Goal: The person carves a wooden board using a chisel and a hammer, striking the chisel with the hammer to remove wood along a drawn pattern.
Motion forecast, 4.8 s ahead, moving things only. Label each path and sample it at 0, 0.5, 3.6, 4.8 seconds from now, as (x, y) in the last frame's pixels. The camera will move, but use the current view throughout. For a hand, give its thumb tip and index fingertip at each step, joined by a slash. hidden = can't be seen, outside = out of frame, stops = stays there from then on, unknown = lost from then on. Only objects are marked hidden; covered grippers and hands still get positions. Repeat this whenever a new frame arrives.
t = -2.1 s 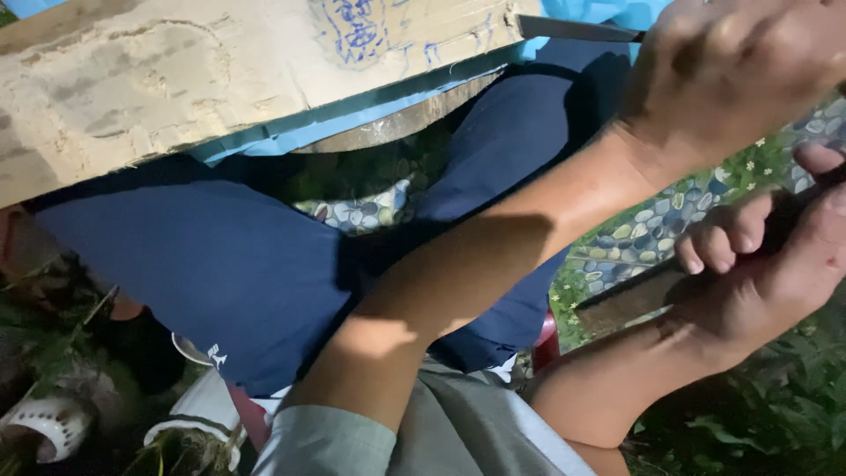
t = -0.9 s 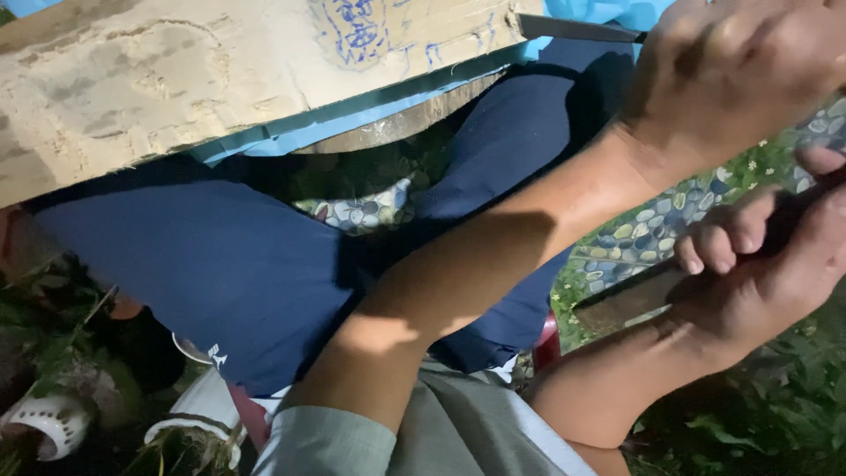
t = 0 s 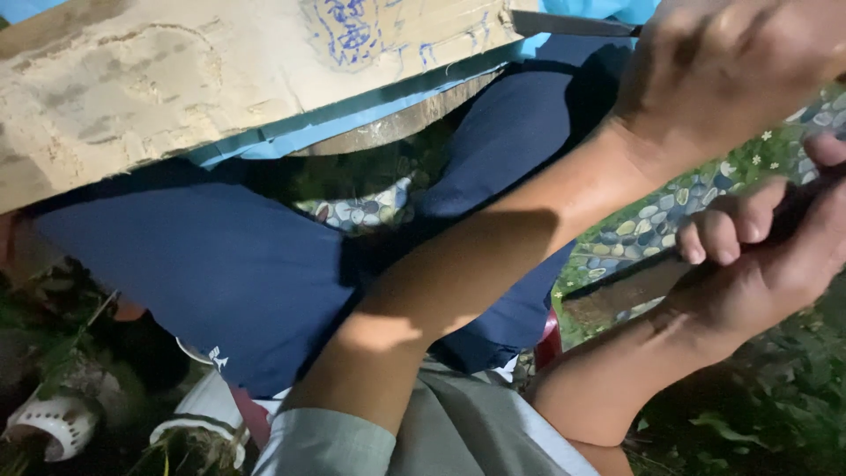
chisel with orange wooden handle: (621, 29) (625, 24) hidden (239, 368)
claw hammer with dark handle: (760, 238) (763, 233) (743, 216) (632, 290)
left hand: outside outside/(805, 48) outside/(796, 15) (357, 341)/(343, 379)
right hand: (843, 190)/(805, 151) (840, 188)/(813, 150) (826, 172)/(778, 132) (592, 262)/(591, 277)

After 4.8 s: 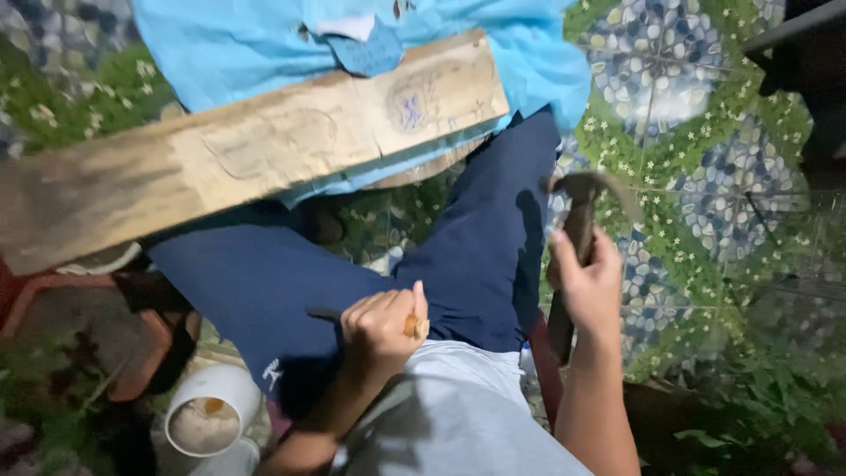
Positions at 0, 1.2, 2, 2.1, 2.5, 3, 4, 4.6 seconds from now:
chisel with orange wooden handle: (333, 316) (310, 269) (467, 199) (457, 208) (504, 165) (550, 129) (547, 122) (548, 123)
claw hammer with dark handle: (578, 245) (570, 303) (573, 276) (580, 271) (616, 250) (656, 219) (655, 223) (649, 245)
left hand: (417, 287)/(405, 322) (399, 245)/(383, 293) (551, 222)/(538, 230) (544, 204)/(535, 220) (587, 199)/(576, 209) (610, 142)/(609, 175) (656, 123)/(622, 150) (652, 126)/(615, 151)
right hand: (551, 233)/(553, 243) (552, 288)/(550, 313) (540, 261)/(549, 270) (548, 256)/(558, 263) (590, 223)/(598, 239) (637, 200)/(636, 212) (670, 201)/(652, 220) (682, 231)/(644, 212)

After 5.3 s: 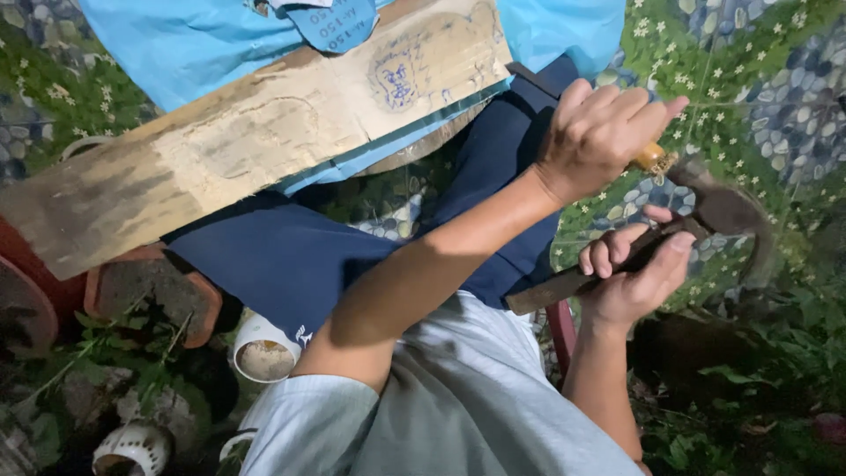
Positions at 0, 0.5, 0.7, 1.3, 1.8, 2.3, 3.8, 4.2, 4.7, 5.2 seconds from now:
chisel with orange wooden handle: (551, 93) (543, 94) (546, 92) (548, 87) (540, 89) (535, 88) (527, 86) stops
claw hammer with dark handle: (653, 246) (634, 252) (634, 252) (629, 255) (616, 253) (604, 253) (595, 255) stops
left hand: (688, 102)/(637, 131) (671, 108)/(630, 134) (680, 109)/(627, 138) (676, 107)/(643, 128) (668, 108)/(620, 139) (658, 110)/(612, 139) (645, 113)/(602, 141) (637, 118)/(597, 143) (635, 107)/(597, 135) (636, 112)/(595, 136)
right hand: (688, 242)/(648, 213) (668, 249)/(629, 224) (668, 252)/(631, 225) (664, 252)/(626, 229) (647, 251)/(610, 229) (636, 250)/(605, 232) (616, 256)/(589, 234) stops

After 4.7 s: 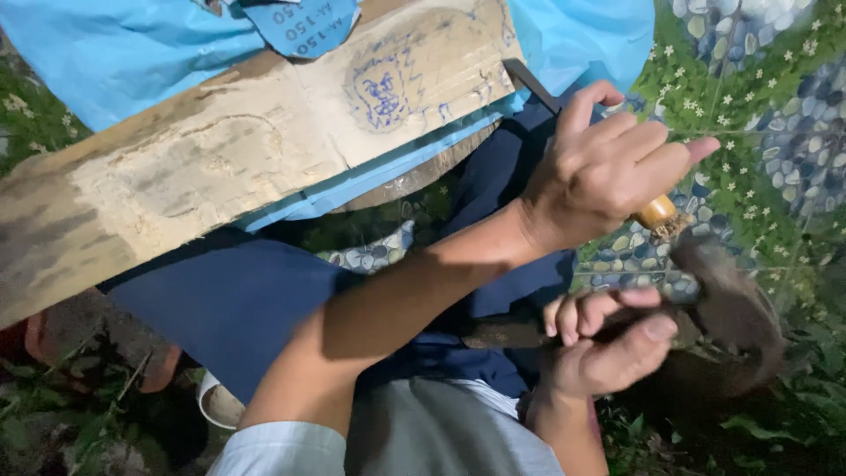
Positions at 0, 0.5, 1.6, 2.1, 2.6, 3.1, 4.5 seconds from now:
chisel with orange wooden handle: (553, 104) (555, 103) (565, 115) (592, 129) (565, 117) (568, 120) (559, 107)
claw hammer with dark handle: (632, 320) (633, 322) (645, 333) (661, 337) (662, 335) (640, 338) (638, 341)
left hand: (714, 139)/(651, 173) (714, 146)/(648, 174) (693, 171)/(703, 159) (760, 210)/(676, 218) (699, 183)/(727, 161) (708, 194)/(728, 173) (717, 164)/(663, 185)
right hand: (663, 327)/(627, 297) (665, 327)/(626, 297) (678, 342)/(639, 308) (698, 351)/(653, 310) (700, 351)/(657, 312) (676, 352)/(633, 316) (668, 347)/(635, 317)

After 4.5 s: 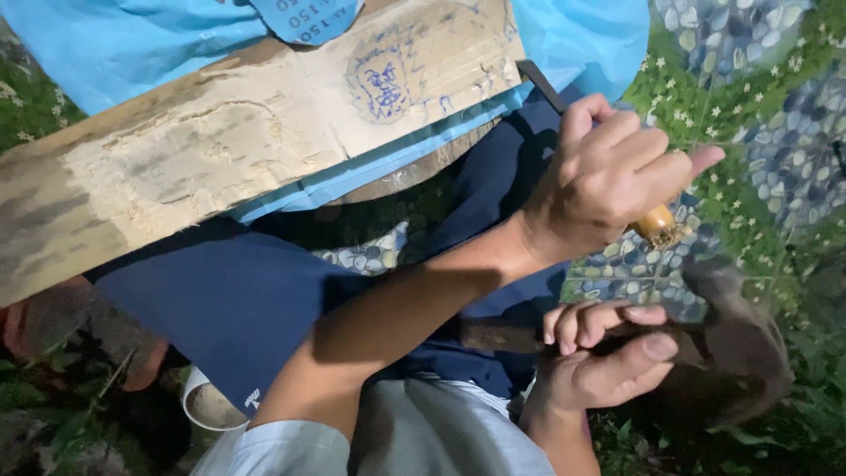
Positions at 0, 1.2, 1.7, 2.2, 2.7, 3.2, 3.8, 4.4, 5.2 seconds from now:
claw hammer with dark handle: (634, 337) (595, 278) (593, 250) (601, 264) (612, 283) (603, 288) (611, 291) (624, 304) (611, 286)
left hand: (713, 158)/(660, 181) (694, 142)/(616, 188) (695, 151)/(621, 190) (694, 140)/(622, 179) (693, 135)/(618, 183) (692, 130)/(620, 180) (690, 130)/(620, 178) (699, 124)/(625, 172) (689, 125)/(616, 175)
right hand: (664, 343)/(631, 314) (593, 261)/(571, 254) (587, 225)/(571, 232) (598, 244)/(573, 242) (618, 269)/(596, 260) (614, 273)/(589, 263) (618, 273)/(595, 265) (638, 286)/(606, 280) (619, 270)/(598, 267)

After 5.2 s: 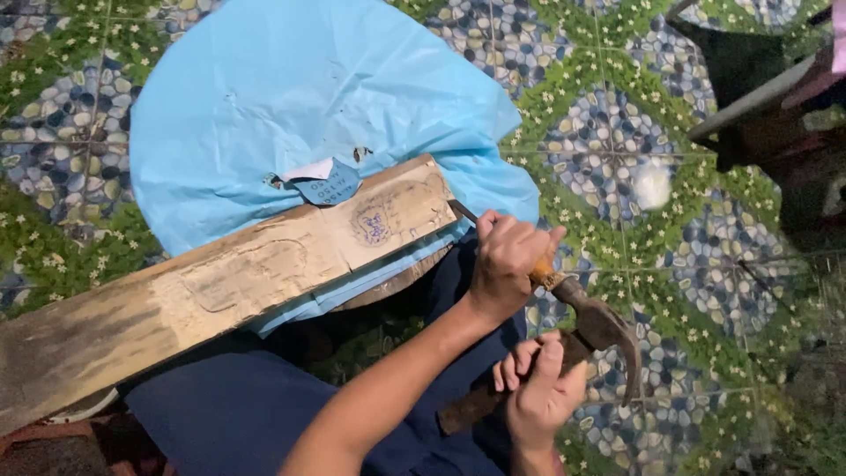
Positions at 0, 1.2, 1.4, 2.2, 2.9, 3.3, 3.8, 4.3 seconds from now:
left hand: (559, 233)/(525, 267) (562, 228)/(532, 264) (562, 229)/(528, 263) (568, 248)/(544, 272) (569, 241)/(536, 273) stops
right hand: (553, 342)/(540, 345) (567, 349)/(552, 349) (571, 341)/(552, 342) (570, 346)/(553, 349) (571, 350)/(556, 351) (569, 350)/(556, 349) stops

